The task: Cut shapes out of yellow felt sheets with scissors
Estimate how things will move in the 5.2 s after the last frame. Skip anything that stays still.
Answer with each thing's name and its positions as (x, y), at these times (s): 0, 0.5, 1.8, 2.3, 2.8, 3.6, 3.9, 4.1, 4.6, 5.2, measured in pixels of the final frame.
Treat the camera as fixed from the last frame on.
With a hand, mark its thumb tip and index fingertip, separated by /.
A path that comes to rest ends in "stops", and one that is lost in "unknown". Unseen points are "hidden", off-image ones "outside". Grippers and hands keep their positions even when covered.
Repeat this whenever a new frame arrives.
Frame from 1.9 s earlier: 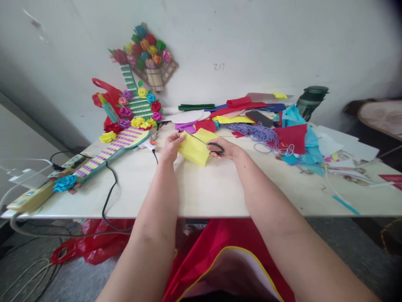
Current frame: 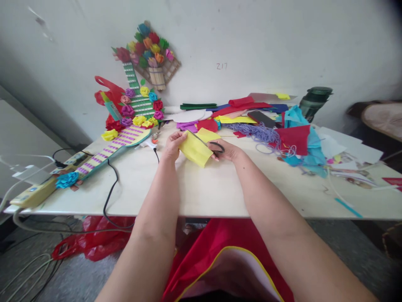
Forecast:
left hand: (188, 135)/(185, 138) (190, 136)/(187, 139) (192, 138)/(188, 140) (192, 137)/(188, 140) (194, 138)/(190, 141) stops

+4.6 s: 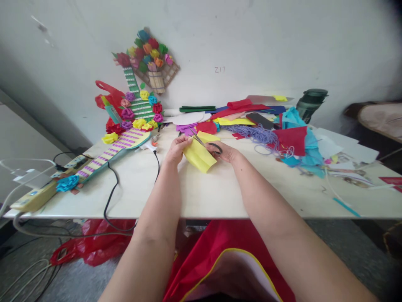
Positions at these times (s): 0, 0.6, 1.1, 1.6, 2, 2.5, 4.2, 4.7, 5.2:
black-handled scissors: (207, 146) (206, 147) (206, 147) (209, 140) (223, 139) (221, 151) stops
yellow felt sheet: (200, 156) (200, 157) (200, 157) (196, 150) (193, 143) (195, 141) (203, 140) (201, 141) (202, 147)
left hand: (193, 140)/(189, 143) (194, 141)/(190, 143) (194, 142)/(191, 143) (188, 137)/(185, 140) (179, 131)/(178, 136) (179, 130)/(180, 135) (194, 136)/(193, 139) (189, 135)/(188, 141) (194, 138)/(192, 142)
right hand: (202, 146)/(208, 153) (201, 147)/(208, 153) (201, 147)/(207, 153) (206, 142)/(207, 148) (216, 141)/(222, 143) (216, 127)/(215, 136) (215, 127)/(210, 137) (208, 138)/(208, 136) (212, 136)/(212, 139)

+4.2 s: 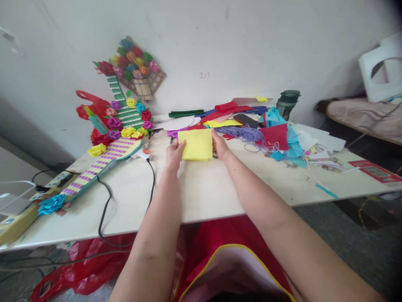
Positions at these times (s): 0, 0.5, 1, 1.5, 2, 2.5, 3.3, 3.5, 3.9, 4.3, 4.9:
yellow felt sheet: (196, 144) (195, 145) (196, 151) (200, 153) (198, 148) (195, 147) (195, 148) (196, 148) (197, 151) (199, 161) (201, 160)
left hand: (187, 141)/(186, 144) (182, 140)/(182, 146) (187, 143)/(186, 146) (194, 151)/(192, 149) (190, 142)/(188, 144) (186, 139)/(184, 144) (186, 139)/(184, 145) unknown
right hand: (207, 131)/(202, 140) (201, 142)/(200, 139) (204, 139)/(204, 143) (202, 145)/(206, 146) (201, 140)/(203, 142) (201, 140)/(202, 142) (200, 143)/(201, 143) (201, 142)/(201, 142) (202, 145)/(203, 144) (199, 153)/(201, 152) (202, 150)/(199, 146)

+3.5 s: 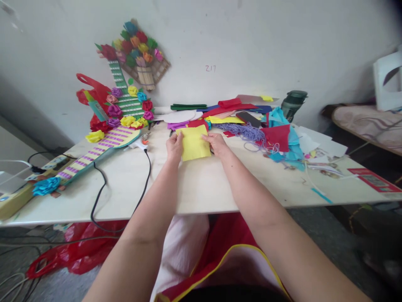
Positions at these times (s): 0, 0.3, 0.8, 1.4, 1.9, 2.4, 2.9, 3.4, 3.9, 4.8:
yellow felt sheet: (195, 143) (196, 146) (197, 156) (199, 155) (199, 155) (200, 155) (200, 156) (199, 157) (197, 144) (197, 147)
right hand: (200, 136)/(201, 137) (201, 139)/(202, 139) (197, 147)/(199, 147) (200, 145)/(198, 140) (204, 141)/(200, 140) (198, 142)/(198, 139) (196, 142)/(198, 144) (196, 142)/(202, 146) (206, 126)/(200, 135) (198, 139)/(199, 139)

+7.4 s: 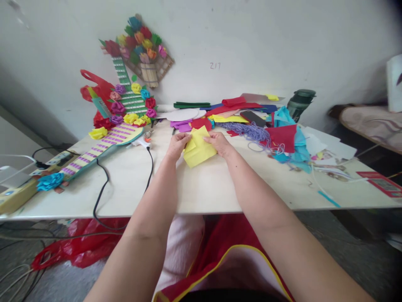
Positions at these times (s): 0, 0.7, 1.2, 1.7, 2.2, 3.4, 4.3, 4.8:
right hand: (201, 139)/(198, 136) (204, 143)/(197, 140) (202, 143)/(196, 141) (202, 145)/(197, 144) (202, 145)/(196, 145) (197, 140)/(201, 145) (199, 140)/(204, 142) (199, 140)/(207, 144)

